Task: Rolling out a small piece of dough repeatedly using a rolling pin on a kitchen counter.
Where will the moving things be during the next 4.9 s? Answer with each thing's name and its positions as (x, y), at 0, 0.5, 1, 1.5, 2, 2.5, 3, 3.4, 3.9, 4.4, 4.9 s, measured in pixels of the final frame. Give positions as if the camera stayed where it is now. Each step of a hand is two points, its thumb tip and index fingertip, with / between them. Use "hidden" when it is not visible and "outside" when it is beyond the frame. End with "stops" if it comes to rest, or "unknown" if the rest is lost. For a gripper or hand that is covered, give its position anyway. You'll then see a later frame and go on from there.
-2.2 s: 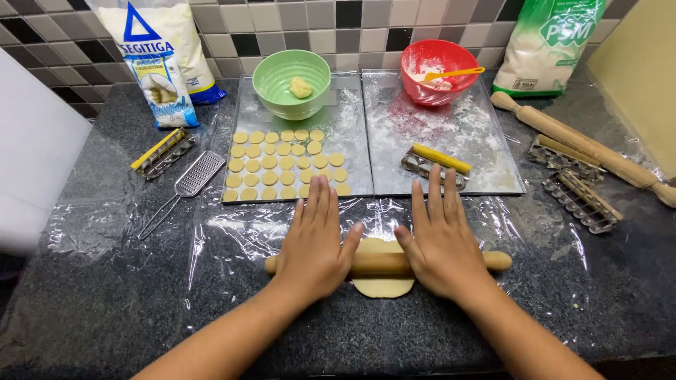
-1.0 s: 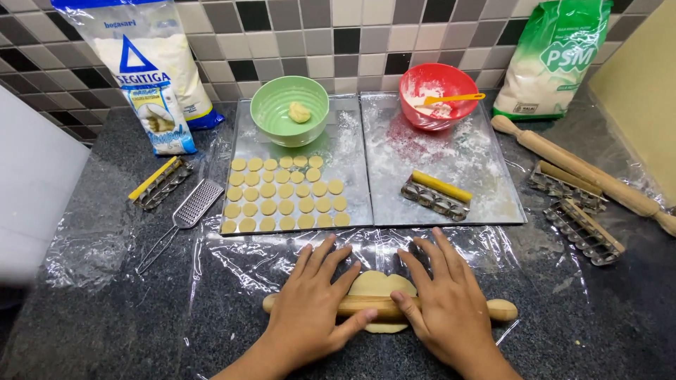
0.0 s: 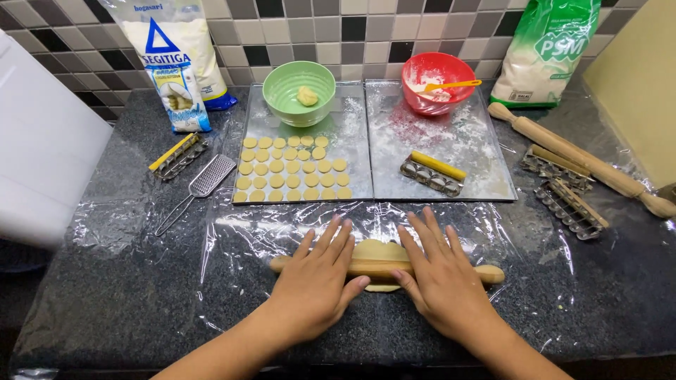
wooden rolling pin: (387, 270) (388, 260) (387, 288) (385, 265) (394, 296) (398, 294) (394, 272) (377, 248) (375, 227) (377, 222) (374, 215)
flattened piece of dough: (380, 265) (380, 265) (380, 265) (380, 265) (383, 263) (387, 262) (372, 248) (369, 243) stops
left hand: (369, 281)/(354, 236) (372, 242)/(350, 207) (364, 304)/(349, 254) (362, 250)/(346, 205) (374, 260)/(355, 246) (379, 248)/(380, 247) (360, 228)/(343, 220) (354, 223)/(334, 187) (354, 188)/(325, 159) (351, 172)/(322, 147) (349, 161)/(319, 139)
right hand: (392, 274)/(399, 228) (389, 249)/(408, 196) (397, 300)/(413, 241) (389, 261)/(408, 203) (415, 306)/(414, 288) (424, 302)/(419, 278) (415, 281)/(413, 262) (388, 257)/(402, 199) (381, 209)/(397, 165) (378, 203)/(394, 158) (373, 195)/(387, 146)

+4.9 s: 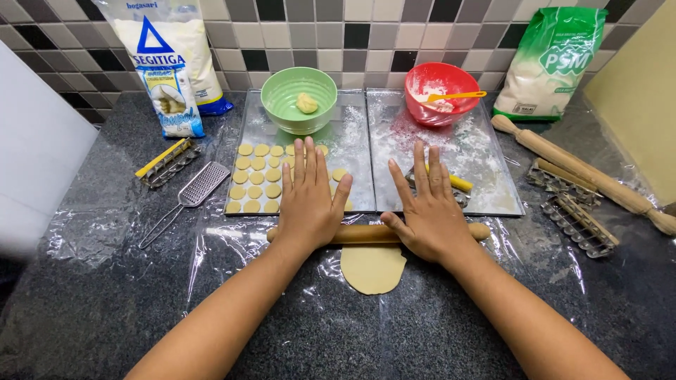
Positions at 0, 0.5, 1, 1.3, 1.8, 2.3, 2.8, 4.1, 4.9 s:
wooden rolling pin: (377, 234) (386, 278) (388, 314) (384, 290) (382, 242) (381, 259) (380, 232) (384, 269) (400, 326)
left hand: (352, 177)/(319, 153) (356, 272)/(338, 226) (363, 367)/(347, 298) (357, 305)/(337, 249) (350, 196)/(323, 167) (355, 231)/(329, 196) (349, 175)/(320, 147) (346, 261)/(328, 222) (356, 288)/(330, 247)
right hand: (376, 213)/(391, 161) (401, 296)/(417, 238) outside/(431, 307) (397, 326)/(423, 255) (388, 215)/(403, 177) (390, 255)/(405, 209) (382, 198)/(391, 161) (397, 282)/(409, 224) (419, 350)/(423, 307)

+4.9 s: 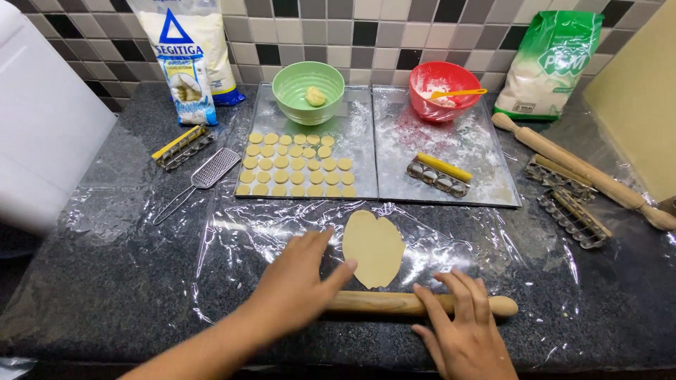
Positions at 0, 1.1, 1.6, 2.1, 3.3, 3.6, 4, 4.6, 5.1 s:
wooden rolling pin: (396, 304) (512, 250) (512, 250) (511, 248) (372, 247) (370, 226) (373, 250) (379, 288) (376, 239)
flattened piece of dough: (373, 249) (388, 260) (382, 244) (370, 253) stops
left hand: (355, 265)/(331, 229) (388, 253)/(385, 248) (376, 255)/(378, 241) (367, 258)/(367, 239) (352, 233)/(337, 211) (355, 188)/(324, 166) (351, 240)/(334, 203) (352, 328)/(342, 266) (351, 210)/(331, 180)
right hand: (414, 328)/(418, 286) (452, 284)/(469, 228) (400, 229)/(387, 226) (442, 237)/(452, 216) (391, 245)/(398, 205) (375, 200)/(392, 166) (390, 248)/(400, 202) (393, 339)/(416, 267) (387, 214)/(401, 181)

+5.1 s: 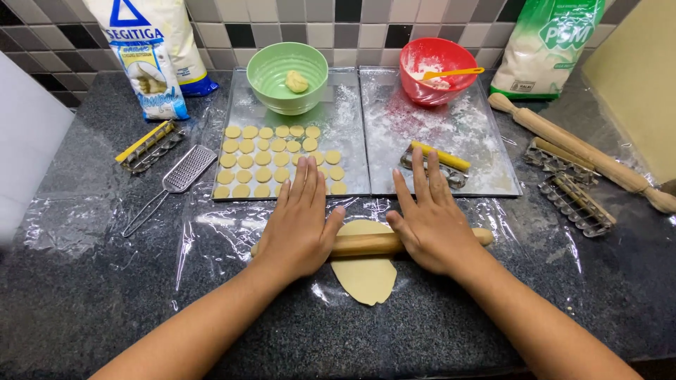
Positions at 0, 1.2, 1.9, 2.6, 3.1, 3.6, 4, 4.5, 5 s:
wooden rolling pin: (373, 244) (367, 215) (375, 260) (383, 315) (377, 268) (372, 244) (375, 261) (369, 220) (365, 213)
left hand: (345, 210)/(321, 176) (322, 153)/(296, 128) (339, 250)/(320, 208) outside/(336, 312) (344, 271)/(323, 223) (337, 218)/(312, 183) (329, 251)/(316, 215) (323, 174)/(296, 146) (323, 167)/(294, 138)
right hand: (384, 212)/(398, 174) (377, 152)/(399, 114) (402, 242)/(406, 199) (416, 366)/(430, 287) (399, 258)/(414, 200) (391, 205)/(406, 157) (399, 242)/(412, 187) (382, 163)/(401, 120) (374, 151)/(394, 118)

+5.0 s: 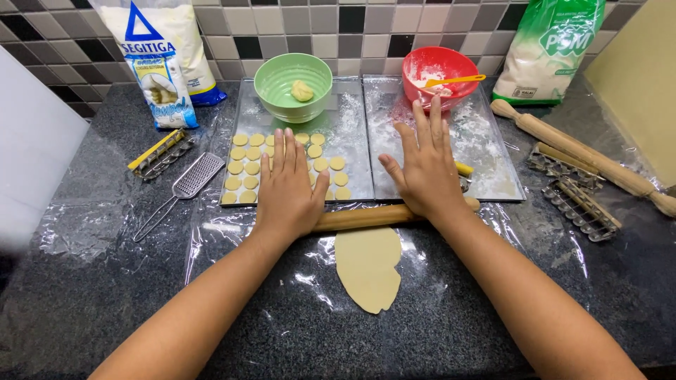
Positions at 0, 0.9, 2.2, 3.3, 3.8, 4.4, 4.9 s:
wooden rolling pin: (369, 217) (384, 305) (371, 220) (397, 330) (520, 258) (525, 250) (525, 250)
flattened piece of dough: (369, 265) (369, 265) (369, 265) (369, 265) (370, 266) (373, 274) (384, 255)
left hand: (327, 172)/(299, 145) (340, 370)/(330, 297) (334, 186)/(306, 157) (349, 285)/(348, 261) (357, 228)/(355, 214) (383, 236)/(379, 238) (358, 232)/(368, 226)
right hand: (377, 157)/(396, 125) (423, 347)/(434, 276) (379, 171)/(394, 129) (430, 344)/(434, 311) (552, 288)/(562, 259) (469, 280)/(478, 236) (411, 268)/(405, 264)

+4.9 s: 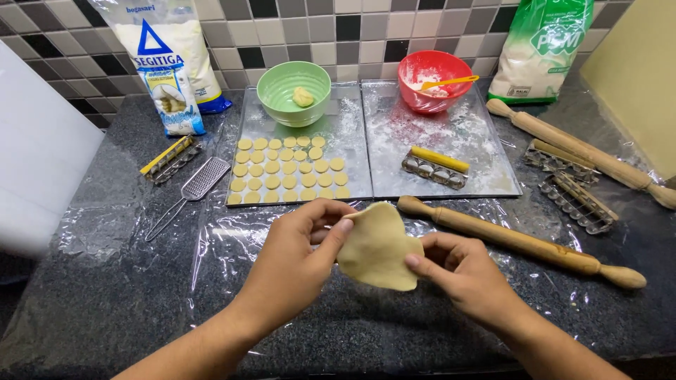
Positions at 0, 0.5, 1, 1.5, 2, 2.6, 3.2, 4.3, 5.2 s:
wooden rolling pin: (517, 241) (517, 242) (450, 253) (392, 265) (387, 255) (380, 224) (391, 284) (389, 299) (376, 217)
flattened piece of dough: (379, 248) (376, 262) (373, 256) stops
left hand: (352, 224)/(362, 219) (387, 315)/(384, 247) (377, 285)/(377, 241) (347, 246)/(328, 206) (350, 235)/(329, 193) (344, 179)/(316, 148) (344, 308)/(336, 251) (347, 337)/(334, 277) (333, 157)/(307, 125)
right hand: (407, 261)/(402, 258) (509, 256)/(523, 222) (466, 274)/(464, 250) (402, 273)/(407, 216) (396, 245)/(405, 192) (381, 180)/(396, 145) (400, 328)/(420, 255) (410, 353)/(434, 282) (384, 165)/(402, 135)

